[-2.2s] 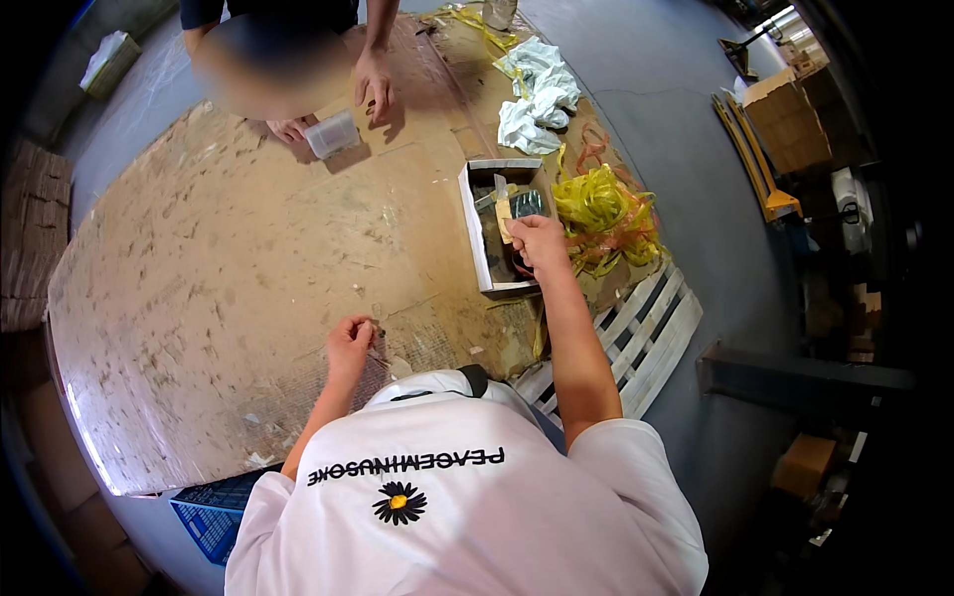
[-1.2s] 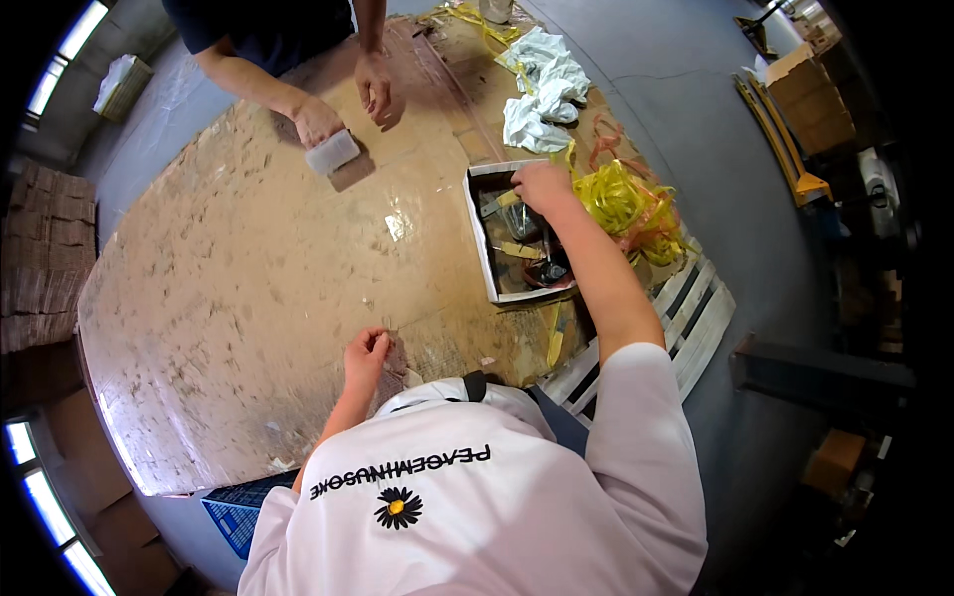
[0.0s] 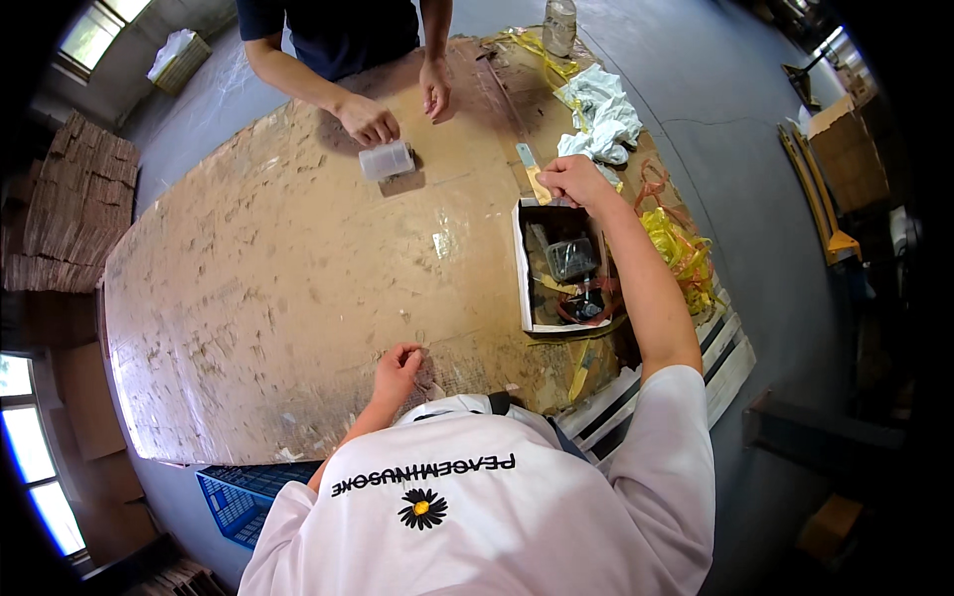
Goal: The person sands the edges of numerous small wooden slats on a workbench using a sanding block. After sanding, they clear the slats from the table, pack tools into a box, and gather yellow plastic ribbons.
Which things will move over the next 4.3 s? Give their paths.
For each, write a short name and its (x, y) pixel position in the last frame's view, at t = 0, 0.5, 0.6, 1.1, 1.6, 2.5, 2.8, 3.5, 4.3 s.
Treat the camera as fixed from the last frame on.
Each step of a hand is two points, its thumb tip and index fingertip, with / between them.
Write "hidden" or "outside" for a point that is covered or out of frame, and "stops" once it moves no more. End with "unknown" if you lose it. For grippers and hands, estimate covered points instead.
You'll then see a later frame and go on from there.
small knife with yellow taped handle: (534, 174) (512, 153) (491, 146) (504, 173) (565, 225) (490, 143) stops
white cardboard tool box: (565, 268) (565, 268) (565, 268) (565, 268) (565, 268) (565, 268) (565, 268) (565, 268) (540, 256)
left hand: (418, 354)/(421, 349) (419, 350)/(420, 346) (414, 349)/(416, 346) (413, 366)/(414, 364) (417, 356)/(419, 353) (408, 360)/(410, 357) (409, 354)/(411, 350) (479, 314)/(471, 313) (502, 283)/(499, 280)
right hand: (539, 178)/(546, 185) (512, 155)/(520, 164) (494, 146)/(501, 156) (506, 182)/(509, 183) (573, 230)/(571, 234) (503, 143)/(502, 147) (454, 201)/(466, 179) (557, 379)/(552, 375) (605, 294)/(598, 287)

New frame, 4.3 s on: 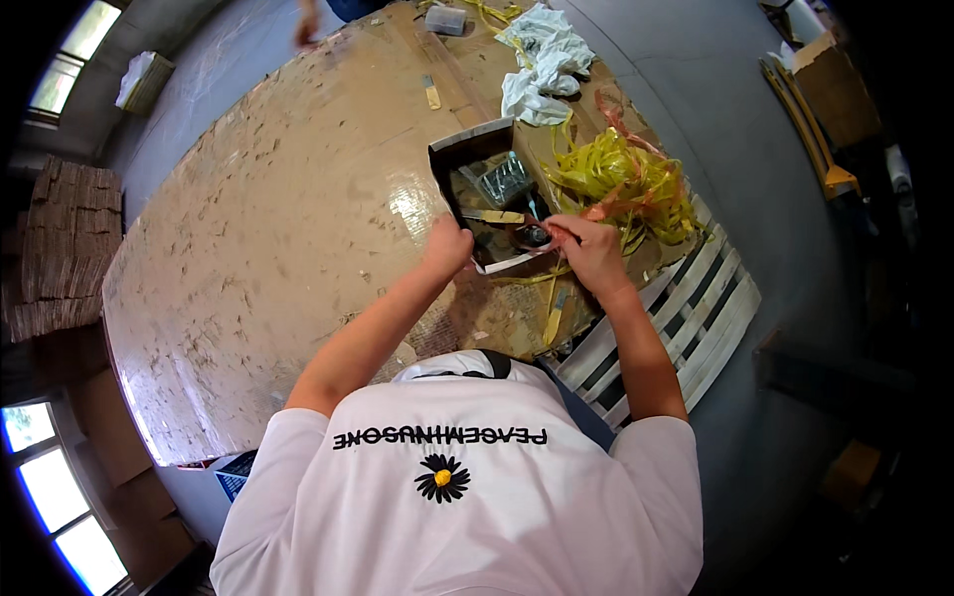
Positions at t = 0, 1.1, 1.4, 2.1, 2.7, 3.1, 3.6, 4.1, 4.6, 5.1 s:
white cardboard tool box: (496, 198) (391, 113) (404, 106) (387, 125) stops
bundle of yellow and orange plastic ribbons: (623, 185) (628, 163) (634, 118) (414, 224) (283, 224) (403, 255) (364, 374) (340, 360) (320, 241) (317, 235)
left hand: (462, 231)/(460, 229) (377, 134)/(381, 141) (469, 144)/(448, 113) (405, 259)/(406, 235) (274, 255)/(258, 244) (397, 290)/(402, 252) (333, 346)/(375, 322) (310, 297)/(366, 295) (292, 246)/(292, 239) (296, 266)/(297, 262)
right hand: (561, 225)/(552, 219) (640, 182)/(652, 172) (682, 134)/(673, 122) (531, 145)/(526, 113) (435, 302)/(429, 302) (413, 166)/(409, 171) (391, 354)/(390, 347) (443, 212)/(441, 190) (449, 130)/(448, 129) (457, 38)/(462, 7)

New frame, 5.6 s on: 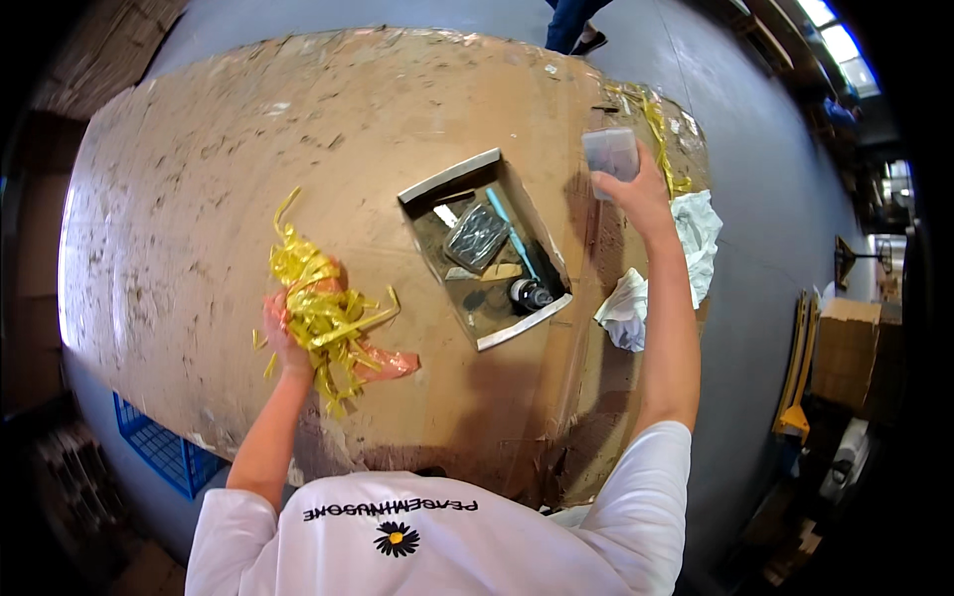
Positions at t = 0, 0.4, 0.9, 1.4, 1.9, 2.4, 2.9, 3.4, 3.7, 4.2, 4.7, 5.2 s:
bundle of yellow and orange plastic ribbons: (324, 313) (331, 307) (336, 306) (345, 291) (366, 450) (334, 528) (248, 506) (202, 468) (203, 449) (225, 434) (239, 441) (142, 447)
small translucent plastic container: (611, 158) (475, 194) (458, 229) (392, 262) stops
left hand: (287, 311)/(290, 290) (288, 301)/(295, 287) (298, 307)/(303, 292) (316, 296)/(303, 278) (357, 458)/(352, 437) (336, 556)/(319, 520) (251, 512)/(240, 499) (209, 474)/(204, 465) (208, 468)/(205, 458) (227, 452)/(226, 443) (247, 455)/(242, 446) (146, 455)/(140, 446)
right hand: (598, 176)/(622, 138) (508, 213)/(484, 161) (508, 235)/(457, 200) (476, 440)/(490, 408) (348, 463)/(353, 445) (342, 525)/(337, 509) (277, 491)/(283, 475) (192, 473)/(202, 460) (206, 457)/(213, 448) (230, 443)/(236, 435) (234, 452)/(246, 448) (173, 450)/(174, 436)

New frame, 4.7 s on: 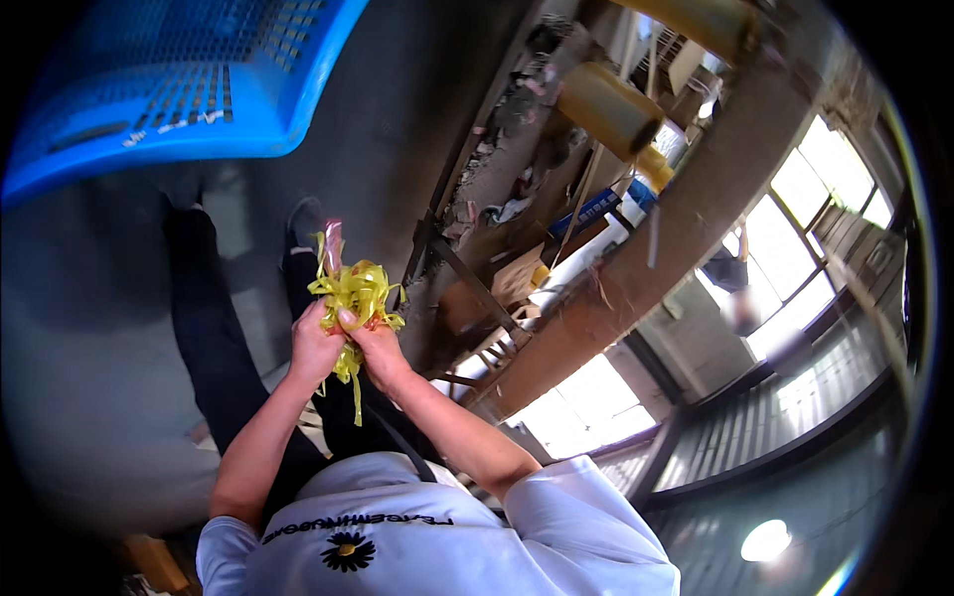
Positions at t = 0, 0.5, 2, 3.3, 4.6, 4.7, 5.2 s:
bundle of yellow and orange plastic ribbons: (355, 298) (568, 277) (731, 226) (541, 359) (489, 426) (484, 431) (475, 402)
small knife with yellow taped handle: (440, 459) (440, 459) (440, 459) (440, 459) (432, 469) (430, 471) (416, 463)
left hand: (338, 325)/(339, 300) (522, 332)/(583, 246) (731, 219)/(747, 222) (541, 352)/(556, 356) (487, 423)/(503, 430) (482, 427)/(499, 434) (470, 404)/(484, 400)
right hand: (342, 312)/(336, 305) (496, 378)/(499, 340) (523, 348)/(523, 359) (444, 445)/(441, 440) (422, 459)/(417, 459) (419, 462)/(416, 462) (405, 459)/(405, 456)

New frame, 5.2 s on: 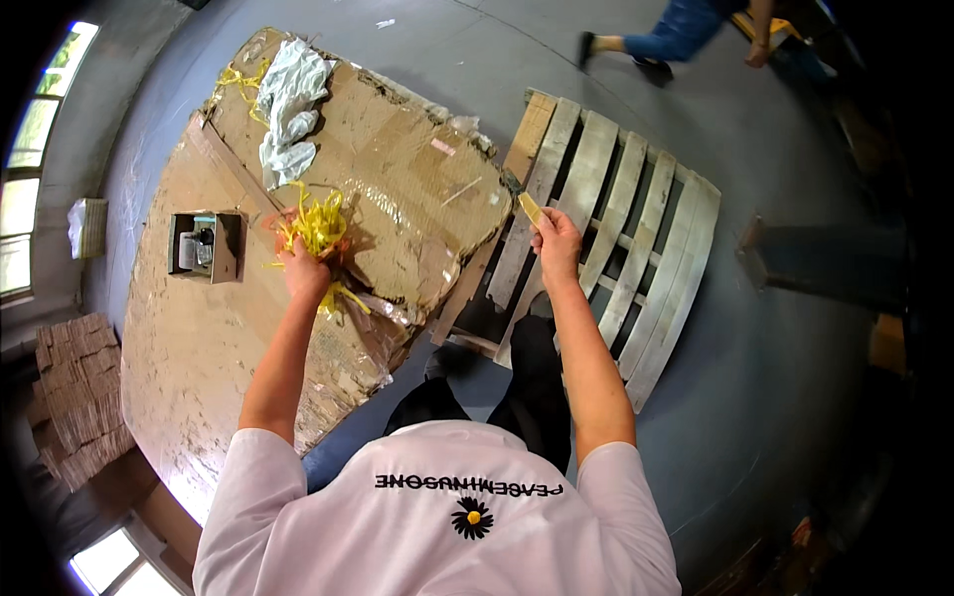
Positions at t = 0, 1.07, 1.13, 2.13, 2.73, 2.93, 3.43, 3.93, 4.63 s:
bundle of yellow and orange plastic ribbons: (316, 232) (315, 262) (316, 260) (492, 292) (390, 188) (311, 114) (257, 43) (270, 86) (277, 85)
small knife with yellow taped handle: (526, 203) (486, 113) (481, 102) (420, 98) hidden hidden hidden hidden hidden
left hand: (318, 261)/(298, 235) (341, 279)/(314, 261) (337, 278)/(312, 260) (509, 295)/(488, 297) (415, 192)/(398, 194) (332, 111)/(327, 114) (274, 35)/(254, 50) (293, 79)/(274, 100) (307, 75)/(295, 95)
right hand: (538, 215)/(536, 210) (510, 130)/(510, 132) (502, 119)/(502, 121) (432, 120)/(434, 119) (499, 77)/(496, 80) (583, 37)/(585, 35) outside outside (249, 26)/(252, 27)

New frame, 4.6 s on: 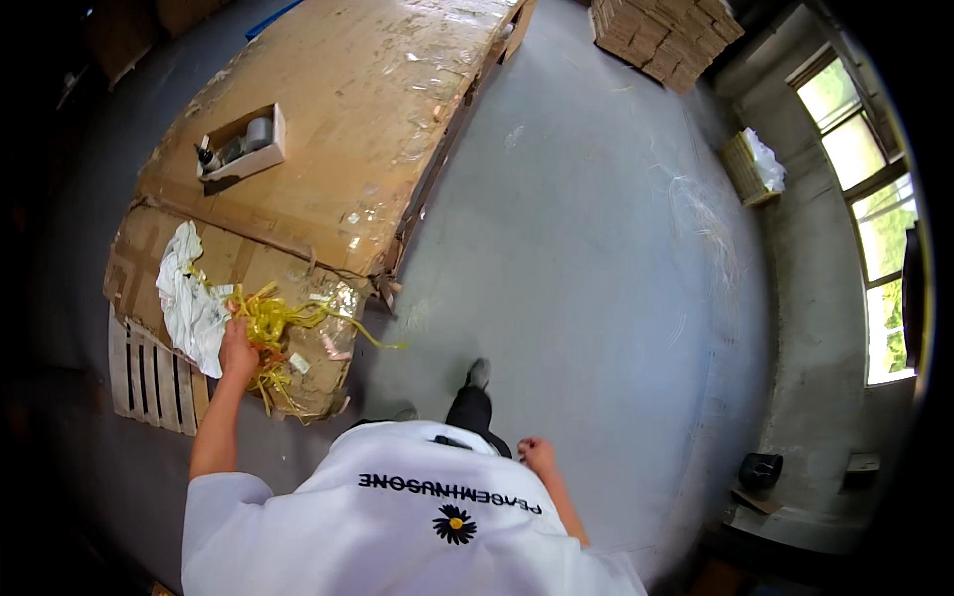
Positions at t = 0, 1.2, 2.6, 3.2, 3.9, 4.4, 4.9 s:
bundle of yellow and orange plastic ribbons: (268, 328) (510, 115) (554, 66) (483, 44) (531, 18) hidden hidden
left hand: (251, 350)/(244, 321) (509, 128)/(509, 122) (548, 73)/(541, 72) (484, 53)/(480, 50) (518, 23)/(524, 14) (496, 19)/(487, 8) (502, 22)/(489, 12)
right hand: (518, 445)/(518, 445) (550, 171)/(539, 179) (553, 73)/(547, 84) (558, 146)/(554, 154) (557, 88)/(554, 92) (501, 42)/(502, 35) (503, 50)/(500, 57)

